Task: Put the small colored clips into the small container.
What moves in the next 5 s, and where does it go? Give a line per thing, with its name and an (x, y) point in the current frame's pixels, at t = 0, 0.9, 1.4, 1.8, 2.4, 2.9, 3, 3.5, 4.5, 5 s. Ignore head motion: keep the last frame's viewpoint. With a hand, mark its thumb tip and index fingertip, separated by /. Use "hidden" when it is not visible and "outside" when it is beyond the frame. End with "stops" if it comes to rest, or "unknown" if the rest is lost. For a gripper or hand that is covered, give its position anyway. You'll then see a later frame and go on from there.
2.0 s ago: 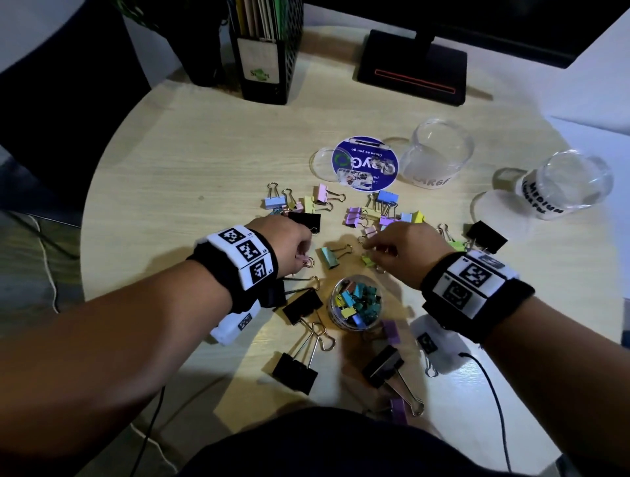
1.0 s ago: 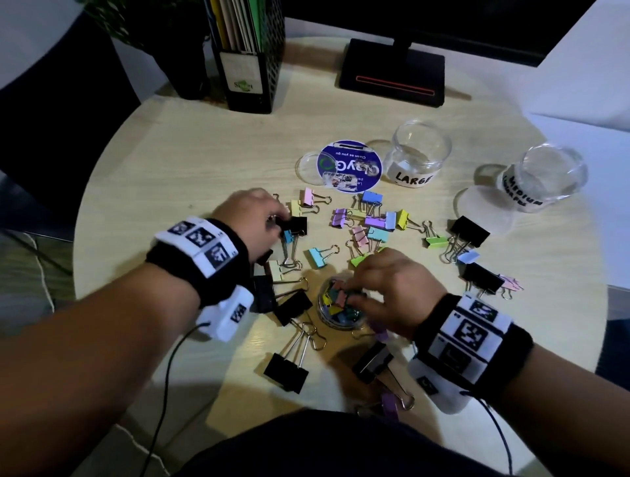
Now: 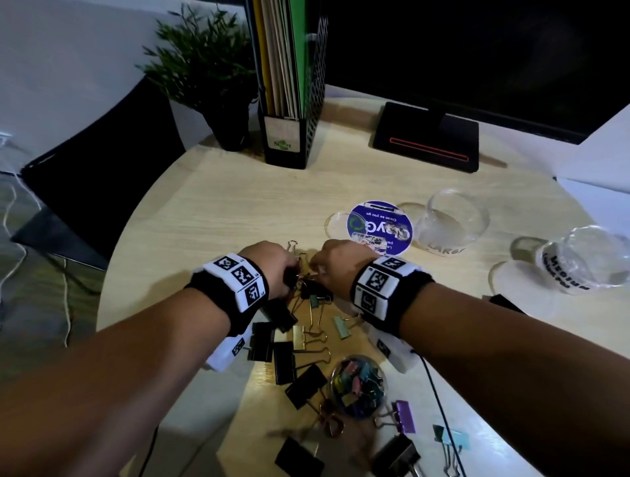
left hand: (287, 289)/(291, 275) (291, 285)/(290, 280) (347, 334)/(353, 324) (375, 377)/(377, 362) (299, 292)/(308, 278) (287, 299)/(285, 296) (298, 291)/(296, 286) (366, 393)/(362, 378) (341, 316)/(337, 307) (326, 316)/(327, 312)
right hand: (316, 273)/(310, 266) (364, 296)/(372, 294) (366, 403)/(374, 392) (401, 359)/(393, 336) (408, 361)/(388, 321) (428, 371)/(410, 348) (434, 375)/(413, 359) (417, 384)/(396, 362) (372, 434)/(361, 385) (377, 424)/(366, 361)

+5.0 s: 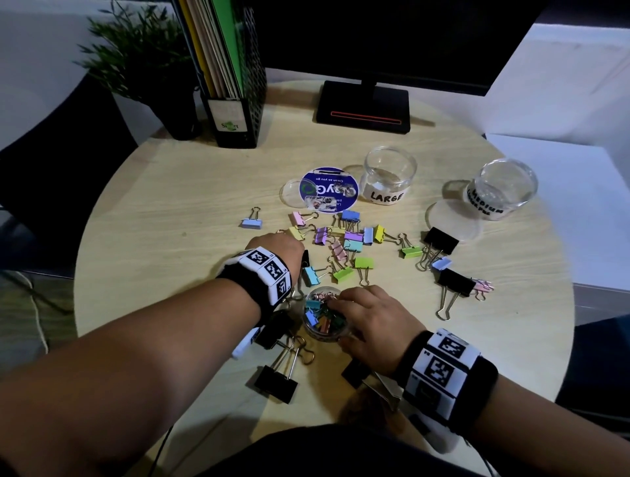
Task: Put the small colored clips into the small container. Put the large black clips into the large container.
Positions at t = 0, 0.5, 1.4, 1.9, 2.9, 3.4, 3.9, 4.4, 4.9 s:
small clear container: (324, 313) (324, 313) (371, 308) (423, 248) (408, 206) (415, 207) stops
clear container labeled LARGE: (387, 175) (387, 175) (387, 175) (387, 175) (371, 181) (408, 246) (407, 284) stops
large black binder clip: (455, 282) (455, 282) (455, 282) (455, 282) (455, 282) (455, 282) (448, 289) (469, 235) (400, 272)
large black binder clip: (356, 372) (356, 372) (356, 372) (356, 372) (356, 372) (356, 372) (356, 372) (367, 363) (369, 363)
left hand: (287, 266)/(289, 263) (342, 300)/(332, 294) (375, 330)/(367, 275) (392, 261)/(383, 224) (369, 189)/(366, 188) (404, 263)/(401, 255) (394, 307)/(401, 278) (377, 380)/(365, 345) (371, 378)/(381, 346)
right hand: (335, 336)/(322, 290) (377, 312)/(353, 275) (368, 336)/(361, 282) (421, 269)/(419, 222) (414, 212)/(423, 190) (456, 237)/(454, 229) (450, 292)/(451, 284) (462, 241)/(472, 237) (410, 268)/(412, 257)

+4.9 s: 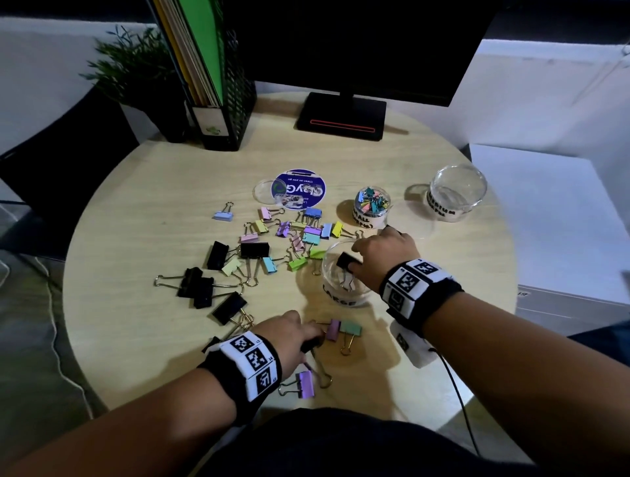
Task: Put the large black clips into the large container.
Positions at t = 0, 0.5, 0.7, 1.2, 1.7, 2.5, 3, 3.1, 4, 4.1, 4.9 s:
large black binder clip: (392, 234) (391, 233) (395, 248) (401, 252) (397, 220) (333, 263) (355, 277) stops
large black binder clip: (311, 343) (289, 326) (298, 291) (356, 278) (358, 277) hidden hidden hidden hidden hidden hidden
large black binder clip: (222, 354) (222, 354) (222, 354) (222, 354) (222, 354) (222, 354) (222, 354) (222, 354) (280, 348) (279, 348) (291, 351)
large black binder clip: (228, 308) (228, 308) (228, 308) (228, 308) (228, 308) (228, 308) (228, 308) (228, 308) (292, 320) (291, 319) (286, 305)
large black binder clip: (203, 292) (203, 292) (203, 292) (203, 292) (203, 292) (219, 294) (229, 295) (231, 295) (250, 296) (250, 295) (256, 298)
left hand: (307, 354)/(323, 328) (297, 340)/(297, 317) (307, 300)/(306, 286) (358, 263)/(359, 231) (332, 262)/(331, 239) (288, 266)/(288, 245) (228, 304)/(227, 278) (241, 308)/(240, 286) (259, 305)/(259, 275) (259, 305)/(260, 274) (261, 310)/(264, 279)
right hand: (350, 257)/(356, 249) (401, 256)/(380, 230) (401, 256)/(388, 238) (408, 260)/(397, 246) (390, 236)/(389, 209) (327, 260)/(319, 253) (284, 312)/(276, 305) (273, 327)/(264, 303) (310, 319)/(296, 294) (309, 314)/(296, 292) (292, 346)/(280, 325)

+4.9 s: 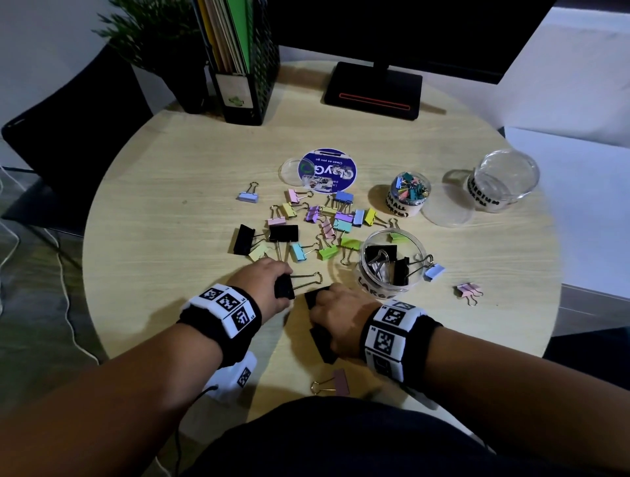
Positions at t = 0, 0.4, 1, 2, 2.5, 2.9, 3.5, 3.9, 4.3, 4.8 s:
large black binder clip: (323, 344) (366, 217) hidden hidden hidden hidden hidden hidden hidden hidden
large black binder clip: (316, 297) (316, 297) (316, 297) (316, 297) (316, 297) (316, 297) (316, 297) (316, 297) (309, 299) (317, 317)
large black binder clip: (283, 286) (287, 274) (330, 253) (376, 252) (372, 256) (368, 257) (368, 257) hidden hidden hidden
large black binder clip: hidden hidden hidden hidden hidden hidden hidden (261, 312) (277, 303) (297, 292)
left hand: (291, 300)/(293, 267) (295, 288)/(293, 256) (334, 270)/(335, 235) (375, 265)/(369, 226) (370, 269)/(368, 230) (366, 267)/(361, 228) (363, 267)/(364, 228) (284, 294)/(286, 277) (272, 315)/(275, 292) (290, 299)/(302, 286)
right hand: (325, 340)/(311, 316) (381, 224)/(377, 213) (392, 229)/(390, 219) (388, 239)/(385, 240) (390, 250)/(383, 242) (382, 255)/(369, 252) (376, 264)/(361, 252) (351, 255)/(346, 254) (316, 314)/(310, 290) (331, 318)/(307, 291)

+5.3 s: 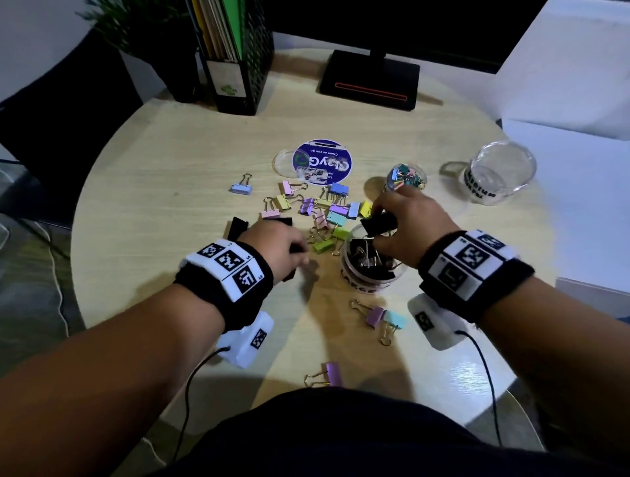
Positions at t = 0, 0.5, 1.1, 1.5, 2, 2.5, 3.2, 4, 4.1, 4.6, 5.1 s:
large black binder clip: (379, 223) (371, 245) hidden hidden hidden hidden hidden hidden hidden hidden hidden
large black binder clip: (291, 264) (345, 234) (367, 252) (361, 257) hidden hidden hidden hidden hidden hidden hidden
large black binder clip: (237, 228) (237, 228) (237, 228) (237, 228) (237, 228) (245, 230) (388, 238) (363, 251) hidden hidden hidden
large black binder clip: (277, 224) (277, 224) (277, 224) (277, 224) (277, 224) (277, 224) (277, 224) (277, 224) (277, 224) (277, 225) (288, 239)
left hand: (310, 256)/(308, 248) (363, 216)/(355, 212) (365, 260)/(364, 245) (372, 266)/(367, 246) (360, 251)/(361, 215) (243, 252)/(249, 220) (390, 249)/(388, 216) (374, 258)/(377, 238) (355, 231)/(354, 206) (279, 238)/(278, 208) (289, 251)/(293, 234)
right hand: (374, 239)/(371, 211) (371, 238)/(358, 204) (395, 236)/(385, 225) (384, 244)/(384, 241) (389, 240)/(388, 215) (358, 278)/(385, 207) (395, 222)/(396, 214) (379, 260)/(374, 249) (374, 263)/(378, 236) (356, 283)/(379, 203) (355, 282)/(381, 205)

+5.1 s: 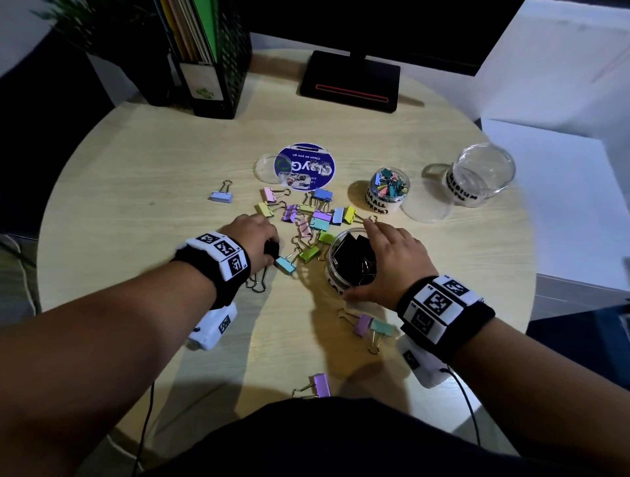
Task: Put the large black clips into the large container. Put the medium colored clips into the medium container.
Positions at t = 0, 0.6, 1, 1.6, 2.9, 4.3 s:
clear container labeled LARGE: (353, 262) (353, 262) (353, 262) (353, 262) (483, 226) (445, 236)
clear container labeled MEDIUM: (479, 174) (479, 174) (479, 174) (479, 174) (479, 174) (465, 149)
large black binder clip: (272, 248) (281, 219) (346, 230) (363, 248) hidden hidden
left hand: (273, 260)/(277, 242) (295, 229)/(285, 217) (362, 221)/(350, 213) (357, 235)/(351, 225) (379, 273)/(379, 251) (330, 266)/(345, 243)
right hand: (341, 292)/(365, 213) (352, 278)/(375, 214) (403, 245)/(382, 224) (364, 273)/(369, 262) (450, 245)/(496, 200) (480, 179)/(475, 172)

